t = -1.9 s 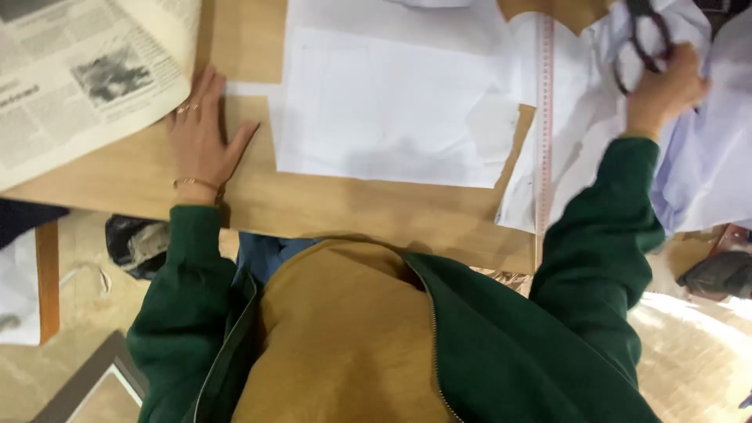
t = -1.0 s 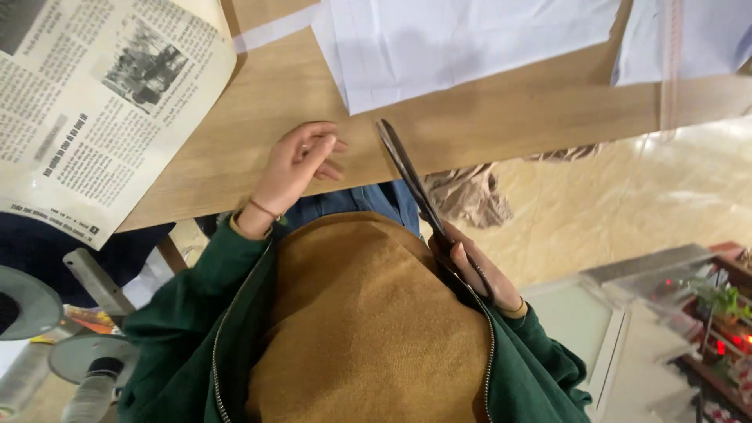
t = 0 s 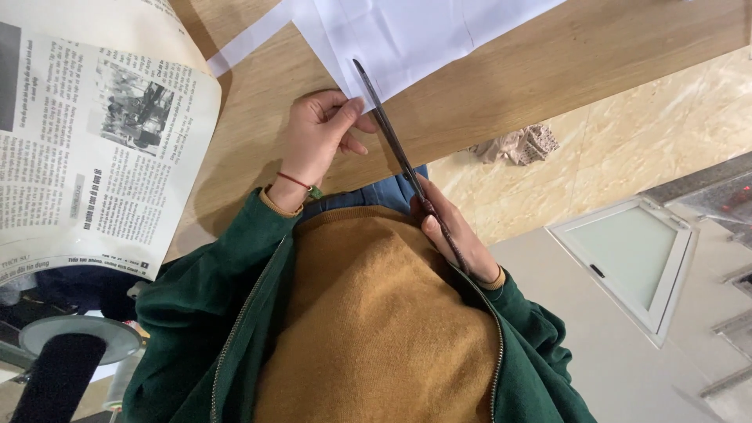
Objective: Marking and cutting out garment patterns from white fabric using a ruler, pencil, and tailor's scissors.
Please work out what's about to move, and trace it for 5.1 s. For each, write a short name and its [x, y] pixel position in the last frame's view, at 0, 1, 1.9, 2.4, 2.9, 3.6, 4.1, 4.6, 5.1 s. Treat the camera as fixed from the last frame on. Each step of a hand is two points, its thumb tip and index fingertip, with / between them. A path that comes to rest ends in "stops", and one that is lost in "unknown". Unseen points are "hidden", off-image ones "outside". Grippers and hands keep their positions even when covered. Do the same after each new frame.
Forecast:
black tailor's scissors: [405, 165] [396, 150] [390, 134] [379, 116] [369, 98] [359, 77] [360, 74] [368, 93] [376, 113]
left hand: [363, 102]/[365, 111] [359, 103]/[363, 111] [359, 101]/[363, 112] [359, 102]/[364, 112] [360, 105]/[366, 109] [356, 105]/[361, 115] [355, 104]/[361, 114] outside outside
right hand: [423, 215]/[402, 171] [413, 207]/[396, 166] [403, 182]/[389, 151] [386, 161]/[374, 133] [369, 114]/[362, 116] [365, 104]/[368, 124] [377, 112]/[354, 136] [385, 134]/[358, 140] [402, 158]/[374, 163]

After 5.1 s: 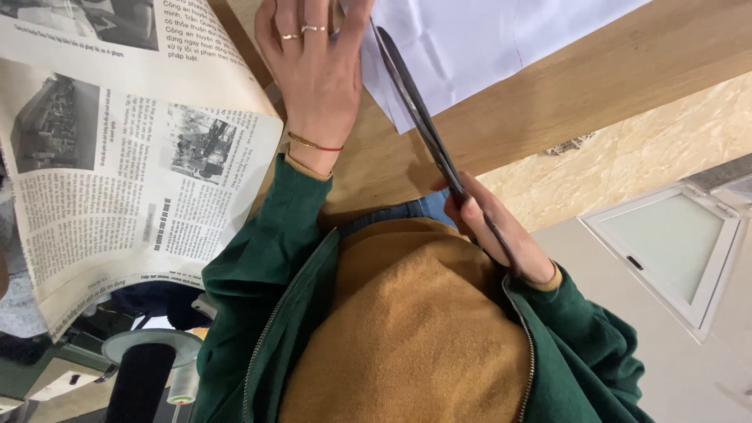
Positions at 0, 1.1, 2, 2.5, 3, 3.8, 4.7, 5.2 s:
black tailor's scissors: [437, 149] [435, 141] [409, 104] [405, 90] [459, 156] [559, 163] [556, 157] [552, 149]
narrow white fabric strip: hidden [365, 64] [361, 58] [361, 60] [341, 39] [311, 26] stops
left hand: [320, 18]/outside [341, 17]/[351, 17] [341, 15]/[350, 17] [340, 17]/[349, 16] [358, 22]/outside [482, 88]/[487, 86] stops
right hand: [469, 199]/[431, 192] [457, 189]/[422, 180] [419, 147]/[409, 152] [412, 130]/[407, 141] [473, 199]/[437, 166] [576, 206]/[534, 183] [568, 200]/[537, 188] [561, 189]/[537, 182]

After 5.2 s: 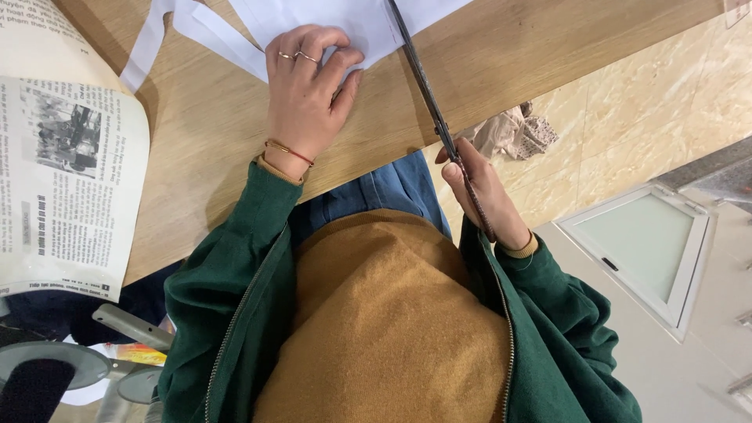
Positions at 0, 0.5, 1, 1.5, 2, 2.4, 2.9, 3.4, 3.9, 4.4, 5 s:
black tailor's scissors: [442, 127] [429, 123] [417, 128] [397, 125] [381, 120] [371, 119] [365, 113] [362, 107] [360, 104] [386, 118] [461, 57]
left hand: [352, 64]/[356, 62] [355, 67]/[356, 63] [360, 65]/[358, 62] [366, 72]/[358, 64] [363, 74]/[359, 60] [359, 77]/[356, 62] [345, 68]/[355, 57] [341, 68]/[355, 57] [348, 68]/[356, 60] [346, 69]/[355, 62] [347, 61]/[347, 62]
right hand: [447, 166]/[439, 165] [434, 163]/[422, 162] [423, 164]/[406, 171] [400, 161]/[381, 169] [381, 153]/[359, 163] [371, 151]/[348, 164] [359, 143]/[337, 156] [354, 137]/[339, 154] [352, 131]/[334, 146] [394, 144]/[357, 151] [485, 86]/[456, 109]

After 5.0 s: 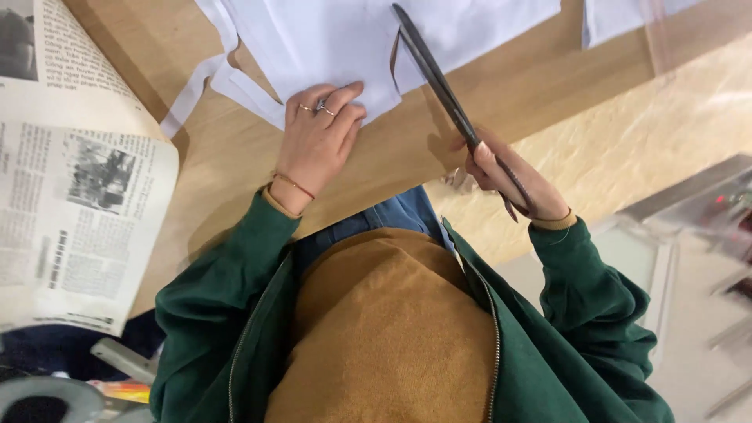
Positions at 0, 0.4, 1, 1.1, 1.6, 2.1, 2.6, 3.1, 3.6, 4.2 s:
black tailor's scissors: [458, 118] [467, 104] [462, 99] [459, 91] [457, 84] [447, 73] [431, 50] [423, 41] [416, 26] [412, 21]
right hand: [479, 140]/[454, 156] [478, 123]/[467, 142] [482, 130]/[472, 129] [473, 117]/[462, 118] [474, 108]/[469, 128] [462, 95]/[454, 108] [448, 74]/[435, 91] [444, 60]/[431, 91] [431, 50]/[426, 68] [434, 42]/[422, 72]

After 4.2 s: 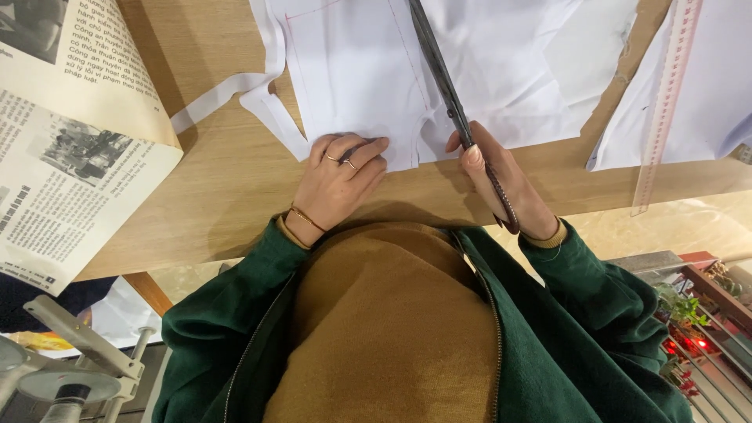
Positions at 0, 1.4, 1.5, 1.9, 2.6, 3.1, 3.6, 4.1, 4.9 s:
black tailor's scissors: [456, 110] [453, 109] [452, 109] [452, 119] outside outside outside outside outside
left hand: [387, 167]/[383, 163] [358, 72]/[344, 38] [357, 74]/[343, 38] [355, 74]/[342, 47] [452, 81]/[418, 3] [453, 75]/[420, 1] [454, 72]/outside stops
right hand: [470, 146]/[447, 152] [462, 146]/[452, 158] [460, 145]/[450, 156] [461, 147]/[458, 169] outside outside outside outside outside

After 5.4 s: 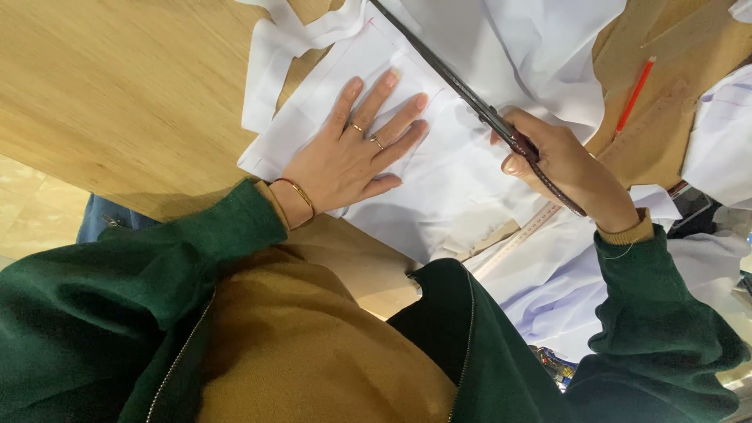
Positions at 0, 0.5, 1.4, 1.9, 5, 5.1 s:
black tailor's scissors: [489, 114] [489, 115] [492, 244] [511, 236] [483, 253] [483, 253]
marked white fabric pattern piece: [351, 112] [351, 112] [328, 103] [273, 89] [283, 107] [283, 107]
large white fabric sheet: [472, 143] [472, 143] [472, 143] [472, 143] [520, 178] [520, 177]
narrow white fabric strip: [273, 39] [273, 39] outside outside hidden hidden
left hand: [401, 183]/[428, 121] [402, 181]/[431, 123] [371, 150]/[388, 84] [372, 82]/[409, 54] outside [382, 8]/outside
right hand: [499, 152]/[491, 140] [501, 151]/[495, 151] [477, 265]/[498, 274] [472, 261]/[508, 262] [578, 321]/[582, 318] [570, 305]/[594, 311]

